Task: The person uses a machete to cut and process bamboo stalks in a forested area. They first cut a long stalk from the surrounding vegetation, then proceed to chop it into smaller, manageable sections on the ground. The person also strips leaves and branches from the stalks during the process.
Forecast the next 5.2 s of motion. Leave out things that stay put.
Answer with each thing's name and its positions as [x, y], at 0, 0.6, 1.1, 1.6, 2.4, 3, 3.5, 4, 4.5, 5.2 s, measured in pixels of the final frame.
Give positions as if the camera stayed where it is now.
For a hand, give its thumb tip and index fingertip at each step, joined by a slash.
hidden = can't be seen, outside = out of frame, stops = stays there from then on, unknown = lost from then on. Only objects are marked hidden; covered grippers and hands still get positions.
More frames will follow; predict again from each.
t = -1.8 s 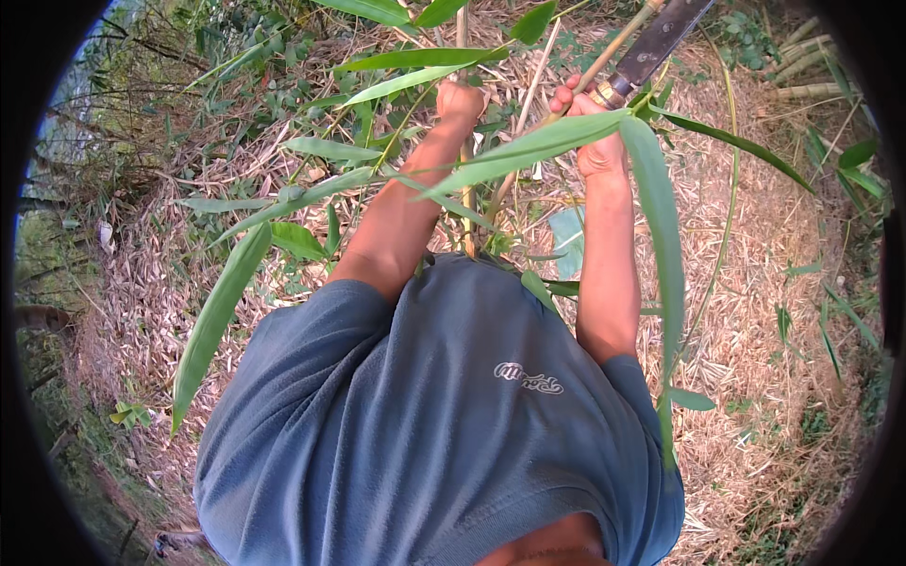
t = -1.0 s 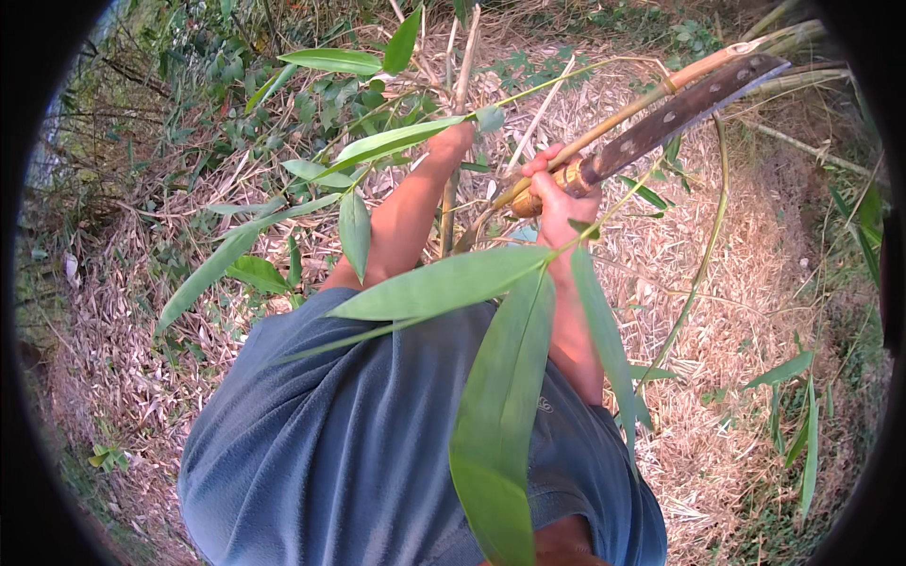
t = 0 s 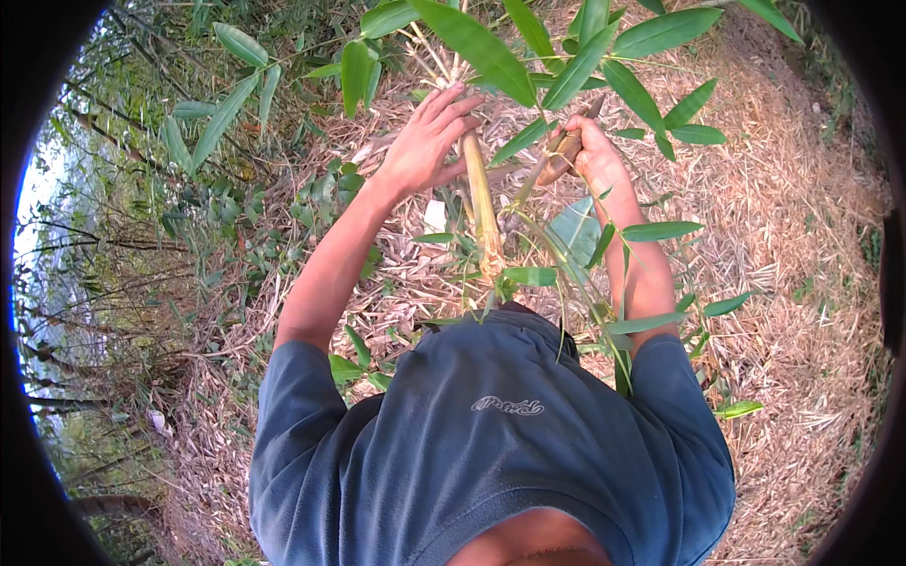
machete with wooden handle: [580, 125] [714, 161] [622, 137] [513, 99] [576, 87] [600, 92] [598, 117] [610, 114] [578, 126] [545, 117]
leafy bamboo stalk: [478, 181] [451, 125] [443, 121] [475, 141] [480, 125] [481, 102] [454, 79] [450, 75] [407, 72] [413, 90]
left hand: [459, 149]/[478, 120] [455, 143]/[443, 153] [461, 140]/[455, 152] [483, 169]/[474, 182] [405, 212]/[365, 191] [459, 216]/[446, 227] [429, 161]/[411, 183] [424, 163]/[406, 188] [404, 169]/[399, 197] [432, 183]/[437, 213]
right hand: [566, 122]/[560, 124] [694, 184]/[686, 174] [579, 197]/[592, 175] [494, 165]/[509, 157] [531, 121]/[537, 118] [563, 94]/[557, 94] [571, 170]/[577, 161] [578, 159]/[581, 152] [548, 167]/[546, 157] [518, 161]/[518, 157]

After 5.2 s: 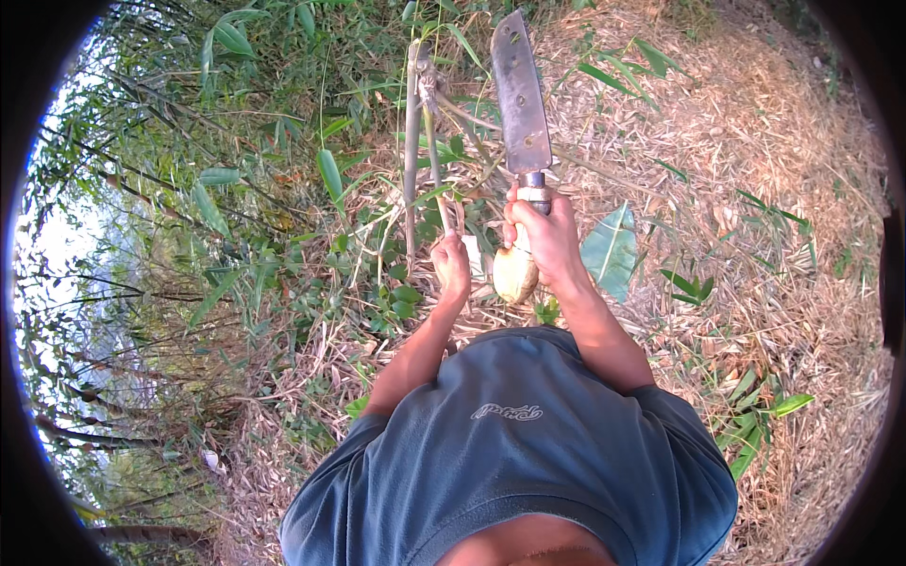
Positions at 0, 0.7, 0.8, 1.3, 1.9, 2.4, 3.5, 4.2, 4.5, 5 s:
machete with wooden handle: [528, 153] [514, 167] [512, 166] [556, 174] [586, 188] [572, 182] [653, 176] [763, 305] [753, 290] [681, 240]
leafy bamboo stalk: [413, 141] [418, 166] [421, 170] [431, 167] [456, 178] [489, 192] [589, 161] [688, 201] [686, 200] [652, 212]
left hand: [446, 229]/[455, 256] [473, 259]/[476, 274] [471, 262]/[473, 278] [444, 244]/[440, 254] [467, 243]/[460, 256] [512, 256]/[510, 260] [526, 150]/[539, 169] [710, 189]/[688, 185] [714, 185]/[699, 178] [672, 191]/[659, 193]
right hand: [509, 202]/[510, 198] [498, 224]/[497, 216] [499, 229]/[499, 222] [559, 234]/[560, 228] [581, 237]/[585, 233] [549, 223]/[563, 223] [633, 185]/[631, 190] [753, 324]/[752, 318] [742, 306]/[749, 302] [674, 250]/[678, 254]

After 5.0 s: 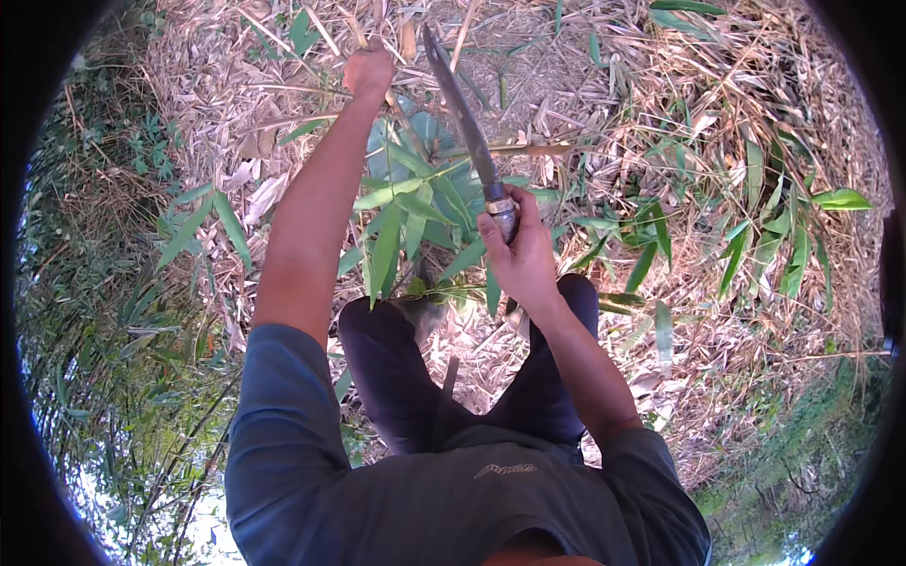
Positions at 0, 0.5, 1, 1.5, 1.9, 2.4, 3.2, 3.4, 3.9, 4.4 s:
machete with wooden handle: [481, 158] [425, 124] [411, 144] [433, 160] [431, 159] [428, 168] [410, 152] [417, 152] [412, 152] [408, 150]
leafy bamboo stalk: [392, 106] [350, 104] [349, 124] [344, 153] [340, 138] [319, 151] [334, 197] [326, 175] [338, 172] [339, 172]
left hand: [378, 37]/[369, 59] [315, 57]/[317, 74] [311, 84]/[309, 96] [297, 115]/[298, 110] [290, 103]/[289, 101] [249, 158]/[253, 160] [300, 241]/[305, 239] [277, 217]/[265, 221] [327, 169]/[311, 180] [335, 168]/[318, 182]
right hand: [484, 219]/[505, 195] [436, 157]/[448, 149] [423, 175]/[436, 168] [438, 175]/[444, 168] [436, 177]/[444, 171] [455, 206]/[458, 194] [414, 176]/[425, 169] [416, 179]/[431, 171] [414, 180]/[427, 172] [410, 175]/[420, 167]

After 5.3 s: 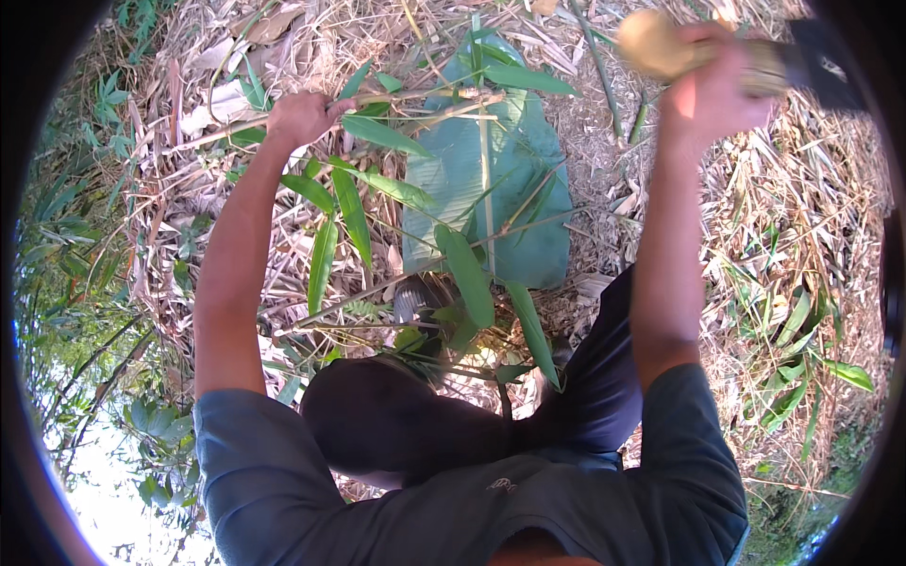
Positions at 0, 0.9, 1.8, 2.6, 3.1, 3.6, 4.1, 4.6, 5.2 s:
machete with wooden handle: [807, 65] [680, 83] [494, 166] [587, 143] [509, 166] [463, 171] [652, 144] [787, 172] [764, 192]
leafy bamboo stalk: [365, 110] [386, 132] [371, 137] [381, 141] [359, 148] [360, 139] [372, 147] [363, 145] [354, 136]
left hand: [357, 103]/[321, 117] [373, 143]/[349, 154] [362, 149]/[338, 157] [355, 166]/[341, 165] [341, 162]/[329, 162] [338, 158]/[326, 159] [353, 164]/[339, 171] [345, 147]/[325, 158] [356, 127]/[335, 128]
right hand: [624, 50]/[633, 47] [583, 112]/[597, 115] [477, 203]/[478, 216] [538, 179]/[542, 178] [480, 216]/[483, 219] [438, 212]/[443, 218] [563, 142]/[573, 152] [706, 116]/[697, 112] [683, 125]/[683, 126]

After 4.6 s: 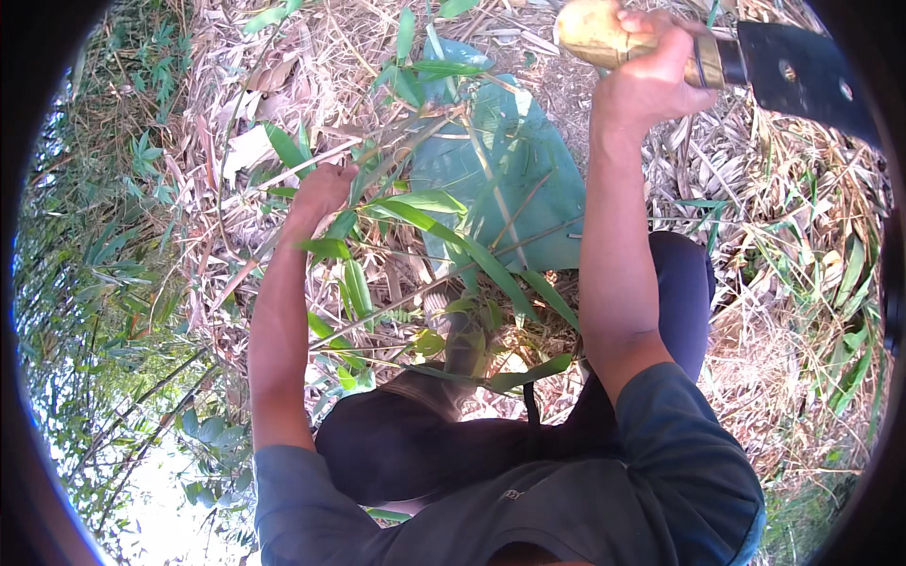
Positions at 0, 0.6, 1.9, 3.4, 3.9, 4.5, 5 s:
machete with wooden handle: [764, 64] [757, 103] [479, 192] [490, 189] stops
leafy bamboo stalk: [375, 163] [363, 155] [295, 199] [346, 200] stops
thin yellowish bamboo branch: hidden hidden [352, 194] [305, 217] [294, 240] [306, 220] hidden
left hand: [353, 165]/[341, 179] [358, 146]/[343, 150] [236, 205]/[234, 220] [315, 228]/[295, 214] [359, 237]/[356, 228] [300, 247]/[295, 241] [263, 253]/[249, 239]
right hand: [652, 35]/[642, 34] [641, 57]/[644, 59] [472, 236]/[477, 245] [490, 231]/[492, 229] stops

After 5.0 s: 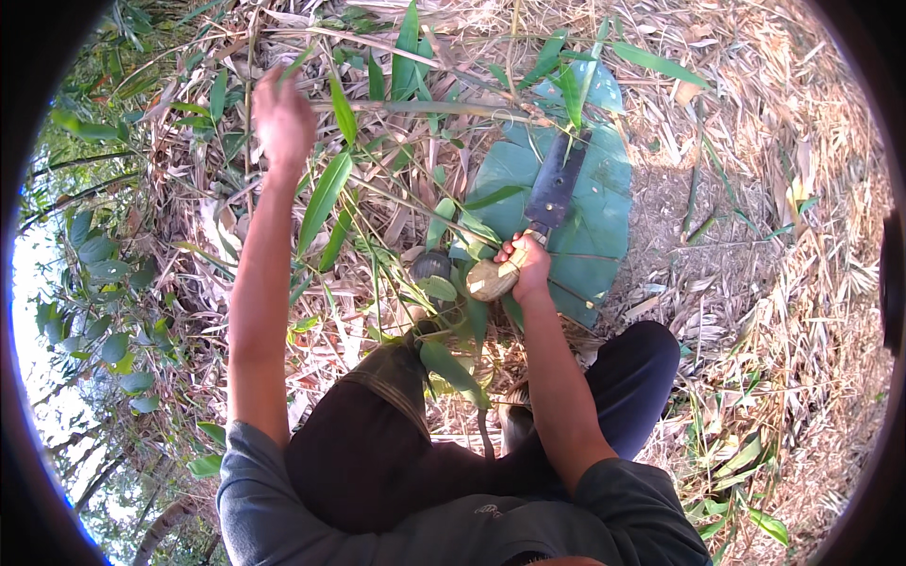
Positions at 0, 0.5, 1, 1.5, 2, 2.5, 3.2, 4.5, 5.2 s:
machete with wooden handle: [546, 209] [550, 208] [573, 193] [564, 244] [602, 224] [546, 179] [538, 192] [549, 192] [566, 199]
leafy bamboo stalk: [411, 108] [421, 117] [417, 161] [432, 188] [434, 182] [436, 178] [439, 174] [428, 187] [430, 188]
left hand: [295, 94]/[295, 68] [403, 122]/[397, 117] [411, 170]/[403, 156] [415, 204]/[407, 187] [415, 199]/[406, 184] [411, 196]/[400, 184] [407, 199]/[394, 187] [418, 211]/[406, 193] [412, 216]/[401, 193]
right hand: [518, 239]/[517, 239] [518, 242]/[519, 240] [540, 224]/[537, 232] [534, 276]/[532, 282] [570, 257]/[564, 262] [532, 206]/[534, 212] [512, 219]/[514, 224] [530, 215]/[525, 215] [543, 237]/[537, 235]

